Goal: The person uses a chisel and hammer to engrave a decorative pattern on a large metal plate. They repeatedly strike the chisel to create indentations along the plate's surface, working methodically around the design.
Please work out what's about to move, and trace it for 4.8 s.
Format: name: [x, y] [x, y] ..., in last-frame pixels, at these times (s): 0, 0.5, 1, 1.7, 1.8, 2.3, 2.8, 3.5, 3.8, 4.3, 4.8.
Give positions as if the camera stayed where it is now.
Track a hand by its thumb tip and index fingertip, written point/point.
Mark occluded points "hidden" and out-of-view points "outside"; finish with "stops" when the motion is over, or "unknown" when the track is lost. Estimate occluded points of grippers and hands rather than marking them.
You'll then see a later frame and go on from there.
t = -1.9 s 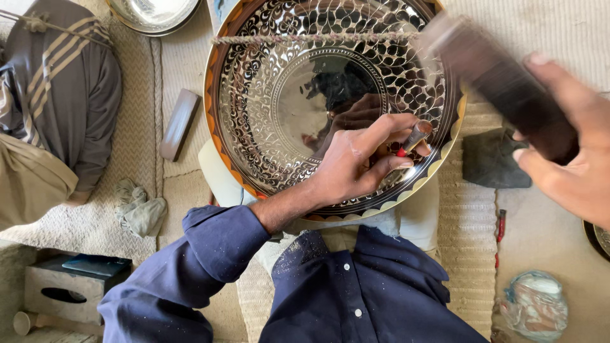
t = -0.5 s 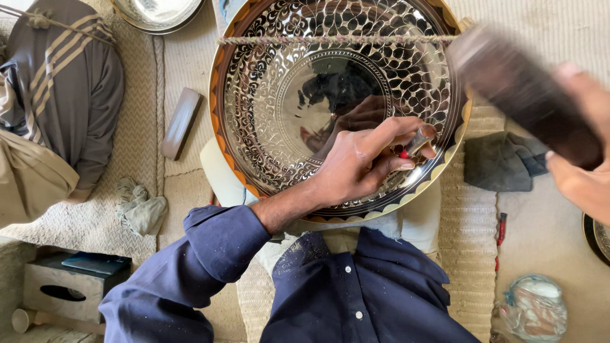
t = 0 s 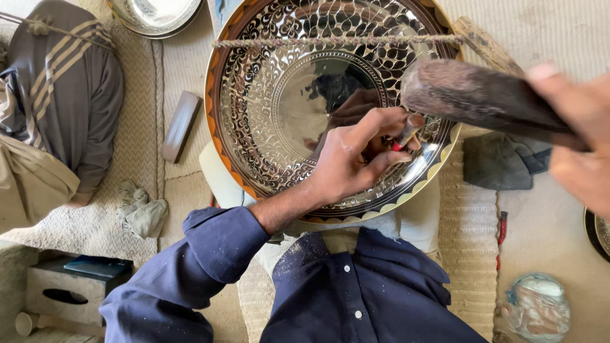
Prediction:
dark wooden mallet bar: [491, 102] [456, 117] [515, 79] [476, 117] [538, 76] [500, 111] [484, 106] [507, 84] [463, 116] [532, 81] [485, 115]
left hand: [403, 155]/[408, 112] [400, 156]/[409, 120] [400, 157]/[408, 118] [398, 154]/[410, 115] [397, 157]/[410, 114] [394, 154]/[410, 114] [406, 147]/[406, 109] [398, 153]/[406, 116] [398, 152]/[409, 116] [391, 147]/[408, 114] [400, 150]/[411, 111]
right hand: [558, 130]/[543, 100] [521, 143]/[515, 74] [519, 144]/[539, 55] [549, 133]/[536, 83] [550, 135]/[549, 79] [550, 148]/[540, 89] [557, 141]/[528, 103] [516, 145]/[530, 57] [527, 142]/[515, 79] [532, 141]/[533, 115] [541, 138]/[538, 96]

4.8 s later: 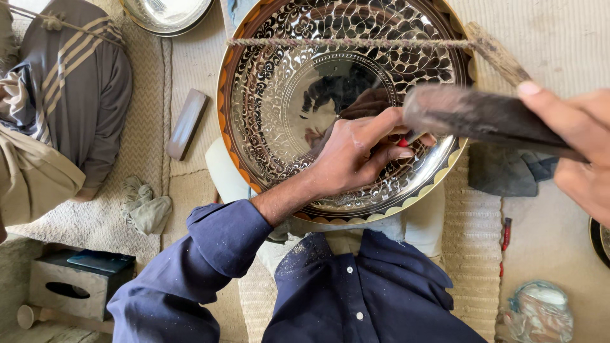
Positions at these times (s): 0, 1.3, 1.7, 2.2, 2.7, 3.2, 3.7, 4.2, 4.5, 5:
small metal chisel with red band: [411, 137] [421, 135] [419, 134] [426, 129] [423, 132] [429, 131] [424, 124] [388, 117] [392, 125] [398, 131]
dark wooden mallet bar: [493, 120] [493, 122] [487, 120] [583, 84] [509, 116] [584, 77] outside [563, 130] [524, 161] [603, 147]
left hand: [407, 152]/[420, 112] [412, 150]/[432, 108] [411, 149]/[433, 110] [409, 149]/[432, 109] [413, 151]/[433, 106] [416, 151]/[436, 108] [413, 144]/[425, 101] [394, 139]/[397, 99] [390, 149]/[391, 108] [391, 153]/[397, 114]
right hand: [549, 144]/[547, 102] [553, 160]/[570, 130] [545, 151]/[552, 121] [549, 150]/[560, 136] [549, 158]/[559, 136] [573, 154]/[574, 111] [560, 151]/[580, 124] [479, 167]/[548, 126] [453, 186]/[505, 165] [533, 157]/[553, 157]

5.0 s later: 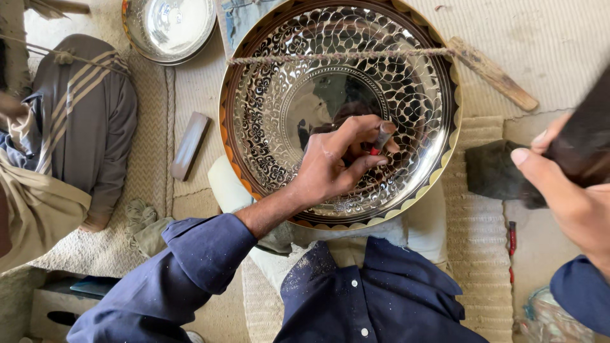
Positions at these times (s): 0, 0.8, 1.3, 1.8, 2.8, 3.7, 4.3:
dark wooden mallet bar: [579, 143] [439, 122] [492, 100] [462, 115] [457, 100] [461, 113] [501, 97]
right hand: [514, 156]/[534, 155] [510, 150]/[490, 98] [501, 147]/[501, 119] [516, 143]/[502, 115] [519, 130]/[497, 86] [492, 149]/[498, 90] [507, 149]/[511, 134]

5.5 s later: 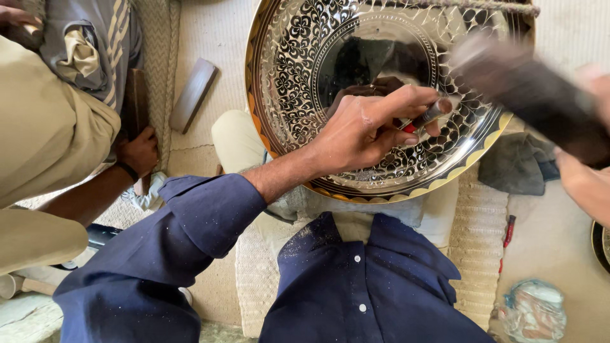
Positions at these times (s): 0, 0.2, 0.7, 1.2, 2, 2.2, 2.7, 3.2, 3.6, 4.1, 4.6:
small metal chisel with red band: [427, 116] [429, 117] [427, 110] [380, 102] [394, 116] [395, 126] [395, 124] [400, 120] [401, 121] [395, 130] [399, 124]
dark wooden mallet bar: [534, 99] [538, 99] [532, 89] [534, 94] [488, 114] [465, 112] [453, 101] [495, 83] [522, 74] [456, 113] [495, 93]
left hand: [413, 138]/[437, 94] [414, 138]/[438, 96] [411, 130]/[428, 88] [390, 131]/[380, 87] [393, 139]/[396, 101] [390, 139]/[401, 103] [388, 139]/[399, 105] [391, 139]/[405, 103] [390, 139]/[407, 102] [389, 140]/[407, 106] [384, 141]/[408, 107]
right hand: [540, 144]/[552, 118] [527, 133]/[539, 98] [531, 130]/[535, 79] [534, 144]/[579, 86] [533, 146]/[537, 95] [530, 140]/[521, 91] [517, 144]/[511, 91] [520, 136]/[500, 80] [520, 141]/[529, 75] [505, 142]/[518, 71] [521, 134]/[561, 53]

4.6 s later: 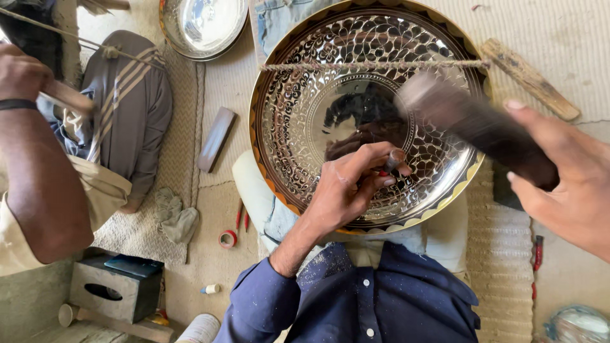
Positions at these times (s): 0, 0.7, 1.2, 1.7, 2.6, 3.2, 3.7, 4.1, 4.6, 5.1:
small metal chisel with red band: [391, 163] [381, 164] [348, 166] [364, 170] [367, 168] [367, 168] [370, 167] [370, 168] [367, 165] [377, 164]
dark wooden mallet bar: [478, 129] [443, 141] [455, 138] [432, 149] [431, 138] [427, 138] [444, 113] [444, 115] [438, 114] [547, 201]
left hand: [380, 177]/[396, 149] [382, 170]/[381, 143] [367, 175]/[346, 152] [372, 180]/[363, 156] [374, 182]/[366, 159] [373, 182]/[368, 157] [371, 183]/[371, 156] [371, 182]/[373, 158] [371, 180]/[366, 156] [382, 183]/[383, 148]
right hand: [511, 165]/[532, 93] [513, 168]/[490, 108] [521, 163]/[481, 113] [517, 161]/[456, 132] [503, 160]/[453, 110] [504, 156]/[453, 109] [506, 152]/[450, 109] [507, 163]/[454, 113] [493, 138]/[453, 95] [468, 206]/[511, 185]

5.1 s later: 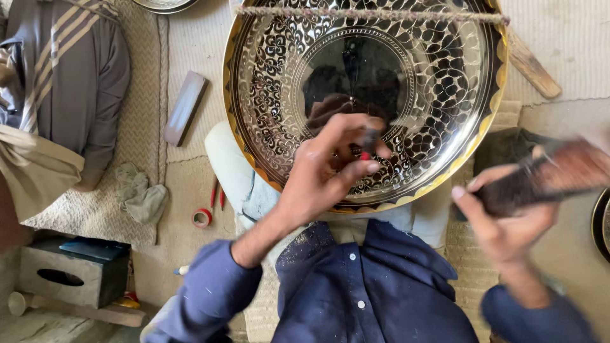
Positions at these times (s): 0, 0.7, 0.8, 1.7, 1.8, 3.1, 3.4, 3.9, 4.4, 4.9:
small metal chisel with red band: [370, 140] [431, 198] [430, 197] [433, 188] [431, 187] [432, 184] [431, 186] [415, 109] [301, 146] [307, 155]
dark wooden mallet bar: [539, 179] [556, 289] [555, 299] [578, 206] [510, 201] [583, 180] [516, 190] [545, 185] [544, 160] [560, 84]
left hand: [375, 161]/[378, 122] [399, 205]/[456, 193] [399, 204]/[454, 192] [407, 202]/[460, 177] [404, 198]/[460, 180] [402, 193]/[459, 177] [409, 203]/[455, 183] [410, 136]/[428, 97] [328, 159]/[299, 130] [320, 158]/[307, 143]
right hand: [458, 185]/[504, 163] [516, 273]/[569, 268] [537, 274]/[553, 283] [521, 238]/[546, 220] [529, 240]/[551, 213] [521, 230]/[543, 216] [534, 228]/[551, 202] [494, 223]/[549, 191] [463, 190]/[493, 162] [477, 134]/[522, 115]

